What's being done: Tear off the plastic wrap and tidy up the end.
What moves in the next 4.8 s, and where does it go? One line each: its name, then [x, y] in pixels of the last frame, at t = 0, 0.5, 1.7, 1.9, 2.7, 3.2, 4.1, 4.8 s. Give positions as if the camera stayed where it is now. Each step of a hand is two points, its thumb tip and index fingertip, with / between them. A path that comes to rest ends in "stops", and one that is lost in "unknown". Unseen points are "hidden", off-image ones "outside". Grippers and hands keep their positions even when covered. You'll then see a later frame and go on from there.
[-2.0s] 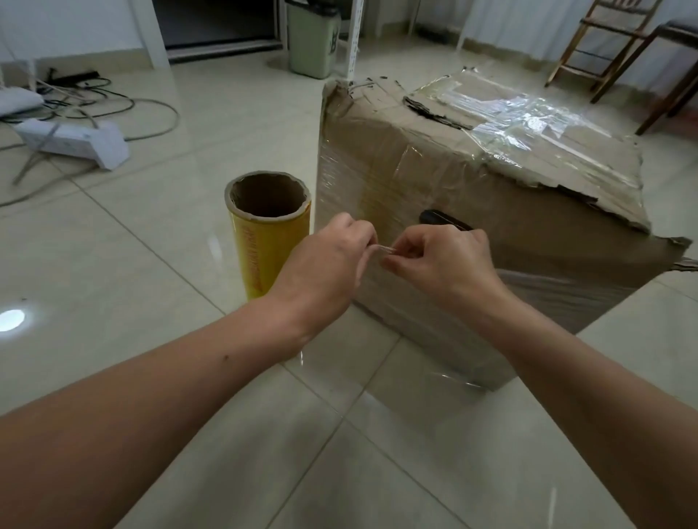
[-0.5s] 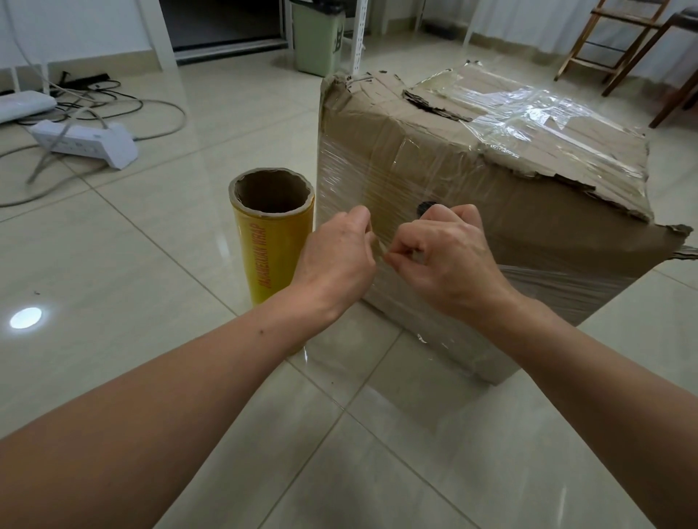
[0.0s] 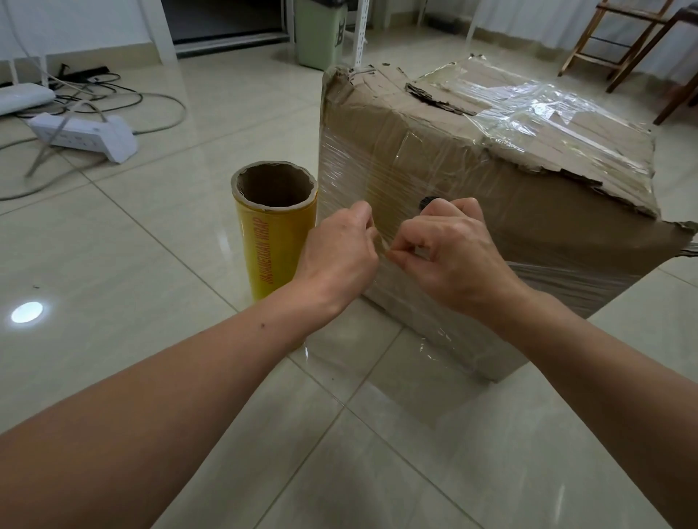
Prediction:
loose end of clear plastic wrap: [383, 248] [383, 250] [375, 237] [378, 234] [388, 225] [386, 250] [391, 255] [383, 268]
left hand: [370, 218]/[368, 230] [371, 222]/[369, 233] [368, 233]/[366, 244] [363, 232]/[362, 245] [362, 229]/[359, 244] [361, 219]/[366, 215] [373, 238]/[374, 233] [347, 264]/[341, 261]
right hand: [391, 246]/[405, 260] [398, 250]/[412, 266] [384, 218]/[392, 234] [396, 216]/[404, 237] [414, 197]/[406, 239] [386, 256]/[391, 253] [401, 252]/[415, 243] [400, 269]/[421, 266]

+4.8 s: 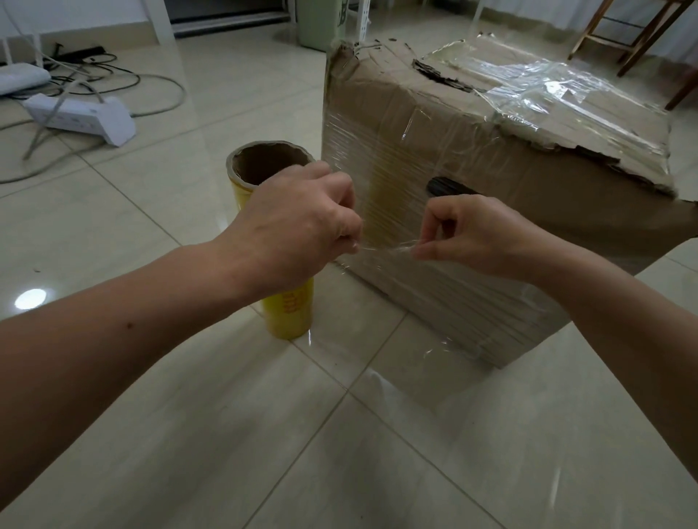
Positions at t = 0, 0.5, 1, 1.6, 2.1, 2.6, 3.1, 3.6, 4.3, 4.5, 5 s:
yellow roll of plastic wrap: [280, 240] [278, 241] [276, 247] [267, 252] [261, 259] [248, 264] [261, 269] stops
loose end of clear plastic wrap: [389, 250] [376, 263] [380, 267] [380, 284] [376, 291] [388, 287] [403, 295] [392, 299] [385, 311] stops
left hand: [353, 246]/[346, 242] [317, 263]/[316, 259] [301, 262]/[291, 267] [278, 279]/[271, 281] [283, 263]/[268, 266] [302, 248]/[315, 227] [342, 311]/[370, 277] [344, 305]/[349, 303] [284, 332]/[321, 319] [281, 338]/[306, 332] [273, 339]/[272, 349]
right hand: [407, 251]/[428, 248] [408, 258]/[425, 252] [427, 251]/[444, 247] [432, 258]/[446, 253] [424, 282]/[435, 274] [422, 282]/[433, 274] [410, 298]/[415, 268] [413, 285]/[421, 291] [406, 300]/[415, 292] [410, 286]/[420, 283] [427, 261]/[434, 261]

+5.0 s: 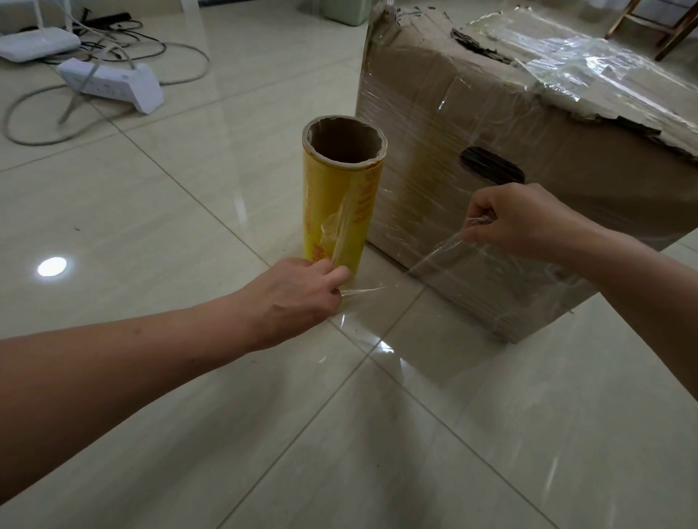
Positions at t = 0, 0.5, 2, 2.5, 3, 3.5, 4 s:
loose end of clear plastic wrap: [413, 275] [422, 265] [437, 300] [437, 261] [430, 243] [426, 241] [422, 251]
left hand: [308, 295]/[307, 305] [287, 295]/[296, 303] [289, 293]/[300, 302] [292, 294]/[302, 302] [300, 290]/[308, 296] [299, 287]/[314, 291] [303, 283]/[326, 280]
right hand: [458, 229]/[465, 229] [458, 212]/[461, 216] [438, 270]/[477, 293] [442, 220]/[454, 217] [464, 167]/[457, 174] [424, 188]/[417, 187] [407, 210]/[400, 211]

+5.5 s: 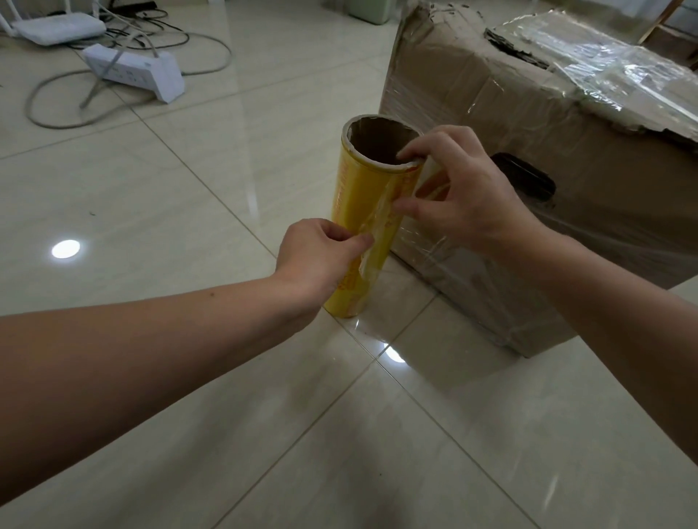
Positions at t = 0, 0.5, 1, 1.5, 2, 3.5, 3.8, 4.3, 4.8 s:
loose end of clear plastic wrap: [431, 259] [432, 256] [432, 256] [432, 256] [418, 280] [423, 299] [426, 303] [434, 274] [439, 260]
left hand: [373, 227]/[361, 238] [306, 185]/[300, 191] [334, 164]/[327, 162] [370, 296]/[402, 254] [362, 281]/[376, 274] [322, 303]/[340, 304] [291, 316]/[320, 314] [297, 297]/[307, 293] [270, 309]/[299, 288]
right hand: [392, 205]/[400, 148] [383, 193]/[397, 169] [390, 192]/[399, 134] [413, 276]/[405, 256] [409, 276]/[411, 274] [446, 286]/[445, 296] [434, 299]/[429, 300] [414, 290]/[406, 297] [406, 285]/[405, 283]

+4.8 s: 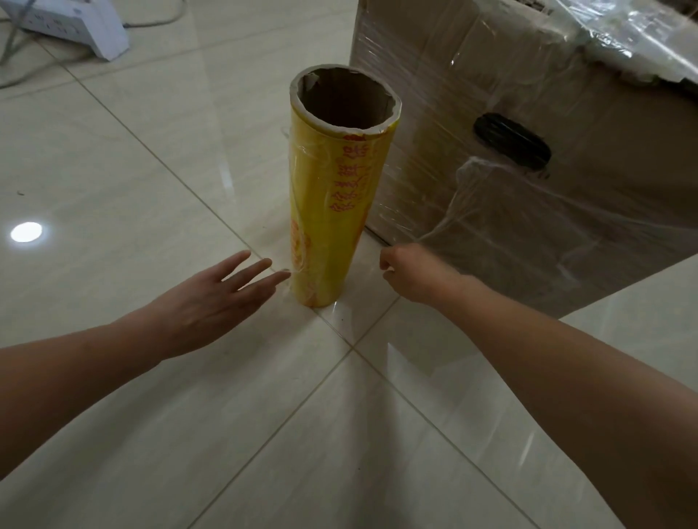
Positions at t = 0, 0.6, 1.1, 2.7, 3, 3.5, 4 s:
loose end of clear plastic wrap: [420, 240] [431, 223] [448, 202] [442, 184] [435, 192] [442, 181] [423, 201]
left hand: [234, 299]/[266, 275] [252, 354]/[259, 357] [409, 246]/[383, 226] [401, 235]/[398, 232] [442, 244]/[456, 240] [413, 233]/[419, 225] [410, 249]/[405, 241]
right hand: [385, 268]/[384, 265] [419, 182]/[410, 167] [475, 156]/[473, 153] [467, 117]/[454, 125] [445, 180]/[435, 193] [433, 135]/[411, 131] [408, 190]/[417, 201]

